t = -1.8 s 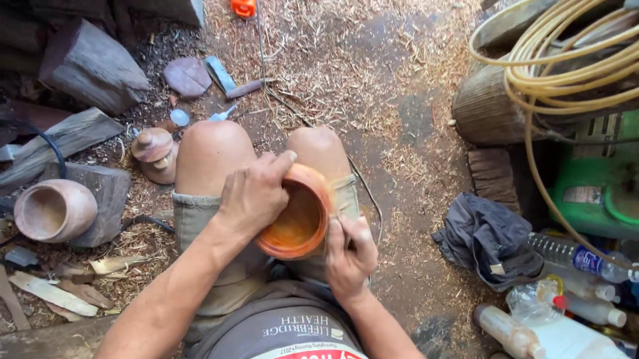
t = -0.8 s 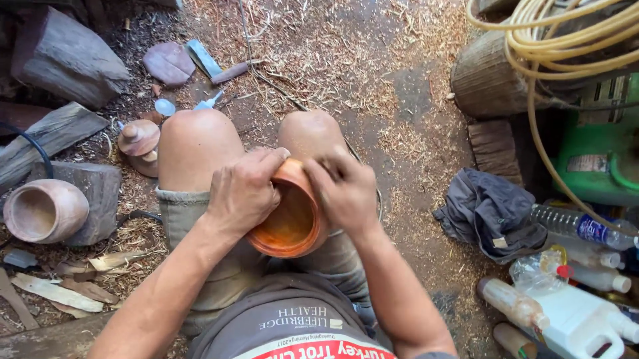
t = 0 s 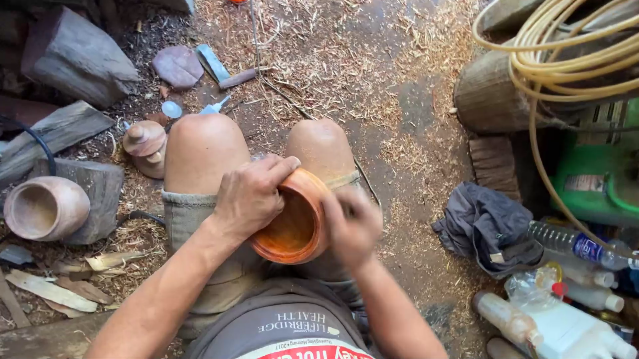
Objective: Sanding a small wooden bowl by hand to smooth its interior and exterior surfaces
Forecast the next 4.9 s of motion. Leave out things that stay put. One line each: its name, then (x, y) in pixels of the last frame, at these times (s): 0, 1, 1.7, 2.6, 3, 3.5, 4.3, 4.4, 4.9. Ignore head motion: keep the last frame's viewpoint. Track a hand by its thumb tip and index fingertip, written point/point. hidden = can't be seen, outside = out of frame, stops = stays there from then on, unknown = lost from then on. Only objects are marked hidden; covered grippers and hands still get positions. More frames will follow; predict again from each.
folded piece of sandpaper: hidden (344, 217) (345, 183) (337, 177) (339, 172) (336, 190) (340, 193) (351, 214) (324, 238)
left hand: (295, 178)/(296, 167) (300, 178)/(300, 172) (292, 184)/(298, 176) (294, 182)/(297, 167) (299, 185)/(300, 171) (287, 182)/(287, 179) (289, 195)/(305, 172) (289, 186)/(305, 160) (290, 188)/(301, 168)
right hand: (324, 189)/(329, 206) (330, 198)/(331, 200) (325, 170)/(330, 172) (316, 166)/(317, 164) (318, 160)/(321, 167) (309, 180)/(314, 183) (327, 187)/(335, 178) (330, 201)/(336, 196) (321, 245)/(325, 236)

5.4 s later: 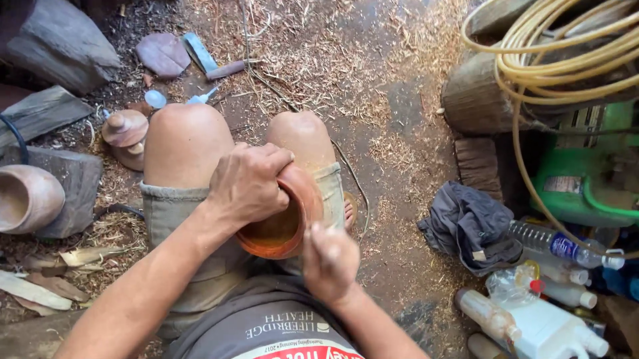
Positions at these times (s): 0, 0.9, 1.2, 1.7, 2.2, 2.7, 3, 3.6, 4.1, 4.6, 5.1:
reddish-brown wooden bowl: (280, 212) (280, 219) (277, 217) (274, 216) (278, 215) (274, 218) (277, 212) (281, 222) (275, 220) (275, 222) (280, 231)
folded piece of sandpaper: (310, 234) hidden hidden (306, 236) (324, 228) (318, 215) (321, 206) (327, 190) (329, 226) (310, 258) (328, 250)
left hand: (281, 169)/(282, 174) (262, 196)/(277, 174) (268, 185)/(280, 170) (276, 178)/(273, 173) (290, 178)/(285, 176) (264, 188)/(269, 177) (263, 182)/(262, 177) (289, 185)/(290, 179) (286, 186)/(284, 180) (266, 198)/(279, 179) (262, 206)/(277, 188)
right hand: (305, 235)/(309, 232) (305, 254)/(314, 245) (309, 245)/(317, 240) (306, 244)/(308, 229) (314, 217)/(320, 209) (300, 204)/(304, 203) (303, 239)/(311, 248) (300, 179)/(308, 180) (309, 209)/(314, 217) (301, 259)/(306, 258) (308, 238)/(312, 243)

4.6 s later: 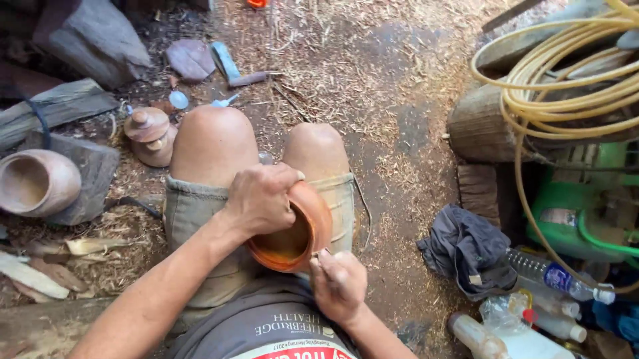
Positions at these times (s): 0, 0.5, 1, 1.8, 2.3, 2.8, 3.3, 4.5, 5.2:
reddish-brown wooden bowl: (291, 226) (294, 236) (295, 212) (294, 213) (291, 222) (289, 213) (291, 221) (288, 226) (297, 232)
folded piece of sandpaper: (323, 263) (341, 257) (342, 191) (344, 222) (337, 195) (327, 222) (317, 249) (333, 256) (340, 211)
left hand: (284, 202)/(297, 186) (279, 210)/(294, 194) (301, 172)/(294, 172) (288, 179)/(287, 174) (311, 181)/(304, 180) (278, 180)/(272, 173) (286, 185)/(290, 180) (291, 191)/(286, 186) (311, 192)/(312, 189)
right hand: (315, 264)/(321, 262) (323, 244)/(326, 249) (325, 176)/(329, 178) (327, 210)/(331, 213) (316, 180)/(319, 189) (310, 219)/(314, 221) (315, 256)/(324, 252) (316, 244)/(321, 250) (326, 186)/(331, 191)

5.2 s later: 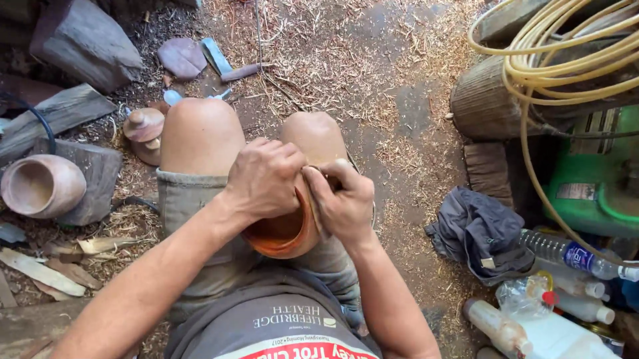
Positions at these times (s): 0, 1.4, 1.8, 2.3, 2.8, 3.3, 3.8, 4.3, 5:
reddish-brown wooden bowl: (283, 218) (279, 217) (278, 212) (266, 196) (263, 184) (262, 188) (271, 190) (265, 181) (276, 188)
folded piece of sandpaper: (321, 193) (271, 159) (271, 159) (273, 153) (278, 157) (283, 162) (280, 158) (275, 160) (281, 193)
left hand: (295, 177)/(296, 174) (279, 168)/(287, 168) (289, 165)/(297, 167) (249, 163)/(237, 127) (246, 192)/(253, 214) (242, 201)/(256, 213) (252, 176)/(249, 207) (247, 151)/(269, 158) (256, 175)/(264, 186)
right hand: (305, 169)/(311, 174) (269, 150)/(270, 122) (280, 150)/(262, 153) (293, 155)/(265, 143) (261, 223)/(268, 179) (284, 141)/(279, 121) (275, 141)/(275, 123) (271, 161)/(270, 134) (262, 193)/(261, 167)

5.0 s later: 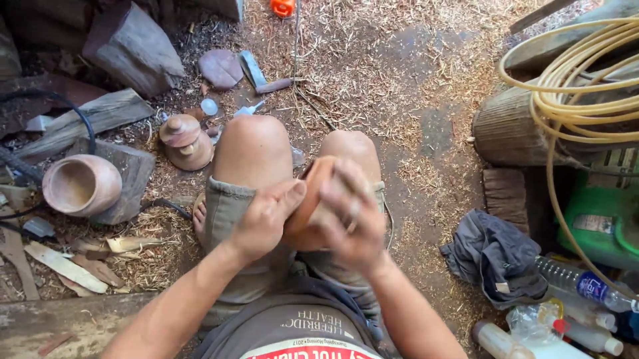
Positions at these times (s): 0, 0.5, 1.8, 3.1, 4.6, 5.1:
reddish-brown wooden bowl: (316, 203) (317, 199) (314, 201) (324, 193) (316, 196) (318, 195)
folded piece of sandpaper: (337, 214) hidden (349, 218) hidden (324, 191) (327, 160)
left hand: (299, 190)/(304, 201) (304, 185)/(295, 209) (311, 228)/(311, 236) (303, 170)/(315, 202) (308, 164)/(321, 163) (294, 152)/(305, 153)
right hand: (318, 212)/(322, 190) (332, 219)/(332, 209) (356, 208)/(341, 190) (296, 233)/(301, 213) (317, 183)/(314, 162) (321, 166)/(319, 141)

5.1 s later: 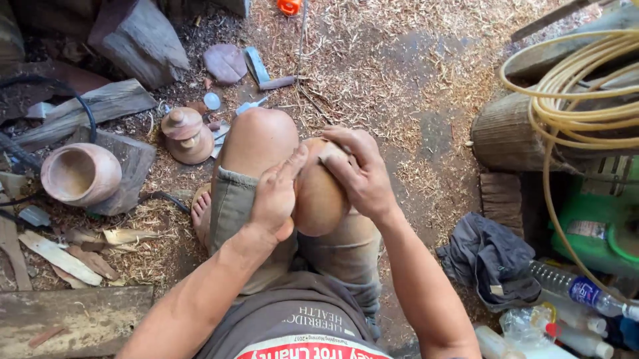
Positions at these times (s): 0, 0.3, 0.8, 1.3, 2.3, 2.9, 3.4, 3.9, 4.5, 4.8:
reddish-brown wooden bowl: (321, 188) (321, 181) (322, 156) (324, 185) (321, 207) (311, 219) (311, 208) (307, 203) (311, 217) (300, 216)
folded piece of sandpaper: (333, 154) (306, 227) (341, 205) (353, 172) (366, 225) (253, 196) (250, 234) (276, 210) (289, 206) (292, 174)
left hand: (300, 145)/(310, 148) (288, 139)/(299, 141) (315, 174)/(326, 171) (308, 154)/(318, 152) (310, 232)/(298, 197) (257, 186)/(279, 183) (254, 222)/(249, 210) (278, 215)/(270, 218) (287, 212)/(274, 228) (298, 175)/(283, 190)
right hand: (327, 158)/(327, 134) (301, 238)/(312, 212) (315, 220)/(327, 176) (339, 161)/(331, 153) (389, 228)/(374, 228) (314, 283)/(337, 206) (304, 231)/(346, 172) (300, 221)/(336, 173) (303, 238)/(344, 186) (293, 245)/(333, 188)

